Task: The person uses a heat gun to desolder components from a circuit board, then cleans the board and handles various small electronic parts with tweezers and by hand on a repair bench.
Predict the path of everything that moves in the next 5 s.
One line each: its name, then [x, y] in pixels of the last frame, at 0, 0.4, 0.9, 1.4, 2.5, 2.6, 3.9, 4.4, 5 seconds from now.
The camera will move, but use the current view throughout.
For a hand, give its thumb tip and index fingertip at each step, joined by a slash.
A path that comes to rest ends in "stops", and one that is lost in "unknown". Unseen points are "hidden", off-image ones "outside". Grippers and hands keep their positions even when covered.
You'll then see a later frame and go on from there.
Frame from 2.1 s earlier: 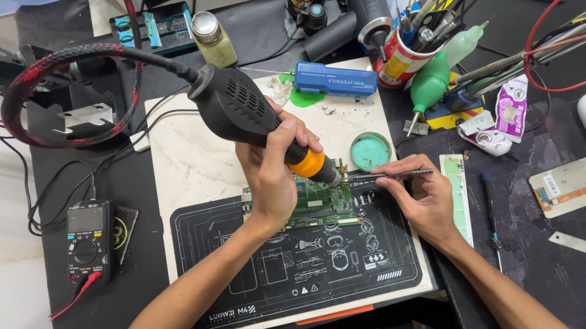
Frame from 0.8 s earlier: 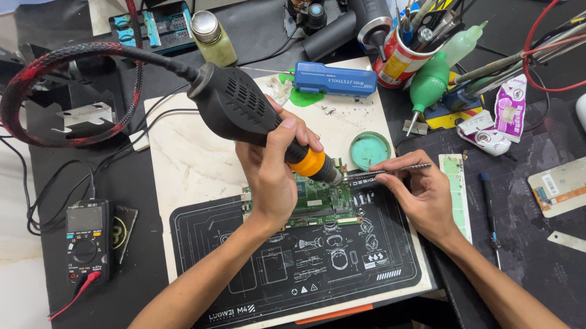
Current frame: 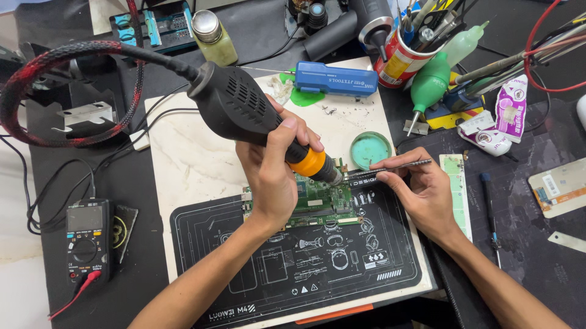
black and orange heat gun: [256, 122] [261, 124] [259, 122] [258, 123] outside outside outside outside outside
metal tweezers: [389, 168] [389, 168] [389, 168] [389, 170] [369, 167] [361, 171] [341, 200] [309, 179] [309, 179]
round teal jar lid: [371, 150] [371, 150] [371, 150] [371, 150] [371, 150] [371, 150] [371, 150] [371, 150] [362, 161]
left hand: [288, 123]/[284, 112] [290, 124]/[287, 114] [288, 123]/[285, 110] [288, 123]/[283, 109] [35, 157]/[42, 137] outside outside [14, 68]/outside [24, 87]/outside
right hand: [384, 177]/[388, 165] [383, 176]/[388, 165] [384, 177]/[388, 165] [383, 178]/[388, 167] [379, 167]/[386, 160] [373, 168]/[381, 163] [361, 191]/[366, 179] [383, 184]/[378, 149] [337, 169]/[340, 152]

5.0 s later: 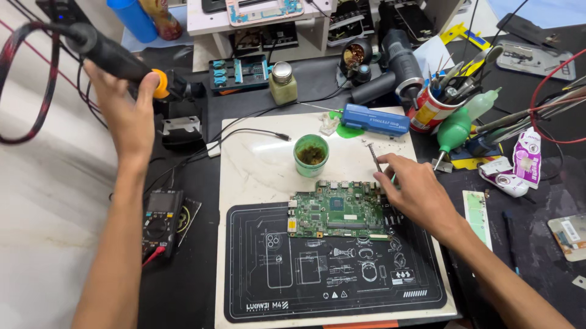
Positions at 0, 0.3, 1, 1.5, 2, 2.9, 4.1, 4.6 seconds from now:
black and orange heat gun: [124, 62] [111, 58] stops
metal tweezers: [376, 163] [376, 163] [376, 163] [376, 163] [376, 163] [376, 163] [377, 138] [434, 78]
yellowish bottle with metal flip cap: [283, 84] [283, 84] [283, 84] [279, 66] [262, 126] [263, 158] [308, 145] [306, 145]
green flux jar: [311, 155] [311, 155] [311, 155] [311, 155] [311, 155] [290, 58] [295, 61] [295, 61]
white cotton wad: [330, 123] [330, 123] [330, 123] [337, 118] hidden hidden [394, 146] [462, 120]
round teal jar lid: [394, 175] [390, 170] [395, 159] stops
left hand: [154, 76]/[123, 58] [242, 151]/[220, 131] [280, 115]/[271, 99] [289, 82]/[270, 55] [276, 139]/[252, 118] [277, 171]/[255, 147] [318, 159]/[302, 132] [316, 160]/[300, 134]
right hand: [376, 174]/[379, 161] [373, 168]/[378, 160] [350, 128]/[332, 121] [335, 126]/[335, 115] [321, 177]/[314, 134] [294, 84]/[303, 45] [372, 142]/[374, 137] [429, 109]/[428, 104]

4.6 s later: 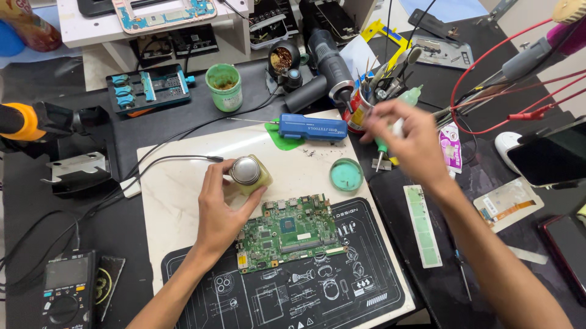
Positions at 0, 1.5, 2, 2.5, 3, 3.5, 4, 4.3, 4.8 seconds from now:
white cotton wad: [398, 128] [354, 158] [297, 207] [286, 227] [292, 223] [290, 230] [256, 225] [237, 223] [208, 219]
small torn piece of cotton: hidden hidden hidden hidden hidden hidden hidden [316, 207] [299, 226]
left hand: [263, 188]/[241, 164] [262, 188]/[241, 160] [296, 225]/[284, 200] [294, 228]/[297, 216] [296, 227]/[297, 225] [301, 237]/[299, 229] [298, 239]/[295, 242] [227, 216]/[226, 200] [297, 236]/[297, 215]
right hand: [368, 123]/[366, 118] [356, 174]/[338, 147] [309, 221]/[307, 200] [309, 234]/[299, 210] [313, 230]/[302, 207] [311, 234]/[305, 219] [315, 241]/[313, 229] [323, 212]/[319, 204] [309, 224]/[301, 229]

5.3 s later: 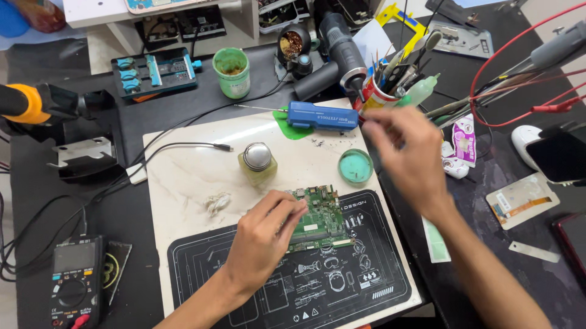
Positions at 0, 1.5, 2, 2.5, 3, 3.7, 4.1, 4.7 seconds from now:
metal tweezers: hidden [374, 193] [379, 179] [364, 212] [361, 214] [371, 201] [371, 195] [376, 188]
yellowish bottle with metal flip cap: [257, 163] [257, 163] [257, 163] [257, 163] [257, 163] [257, 163] [265, 173] hidden
small torn piece of cotton: [303, 205] hidden [292, 198] [292, 202] [298, 206] [310, 195] [311, 191] [316, 185]
left hand: [304, 216]/[300, 209] [299, 207]/[297, 212] [292, 202]/[291, 210] [284, 199]/[297, 209] [289, 202]/[297, 211] [270, 184]/[266, 175] [254, 172]/[257, 163] [246, 176]/[256, 165]
right hand: [367, 130]/[368, 115] [371, 178]/[354, 177] [358, 194]/[346, 182] [350, 219]/[357, 199] [343, 224]/[350, 204] [352, 209]/[364, 194] [355, 202]/[367, 186] [357, 195]/[370, 180]

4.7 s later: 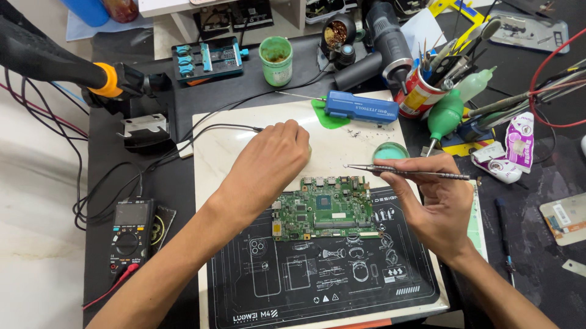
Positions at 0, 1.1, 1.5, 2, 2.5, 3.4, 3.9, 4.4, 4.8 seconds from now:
metal tweezers: [409, 172] [406, 164] [409, 162] [404, 159] [350, 139] [345, 139] [415, 180] [408, 191] [415, 197]
small torn piece of cotton: [347, 165] [345, 164] [347, 163] [343, 161] [295, 144] [297, 147] [361, 183] [365, 189] [371, 189]
left hand: [281, 153]/[290, 143] [292, 161]/[280, 116] [306, 175]/[297, 133] [310, 166]/[295, 140] [308, 164]/[292, 140] [306, 166]/[291, 139] [306, 166]/[290, 136] [307, 165]/[292, 132] [301, 182]/[281, 153]
right hand: [389, 179]/[404, 163] [390, 172]/[402, 157] [392, 168]/[405, 155] [386, 165]/[399, 153] [336, 148]/[345, 134] [328, 147]/[338, 135] [401, 184]/[412, 173] [393, 196]/[400, 187] [396, 200]/[404, 190]

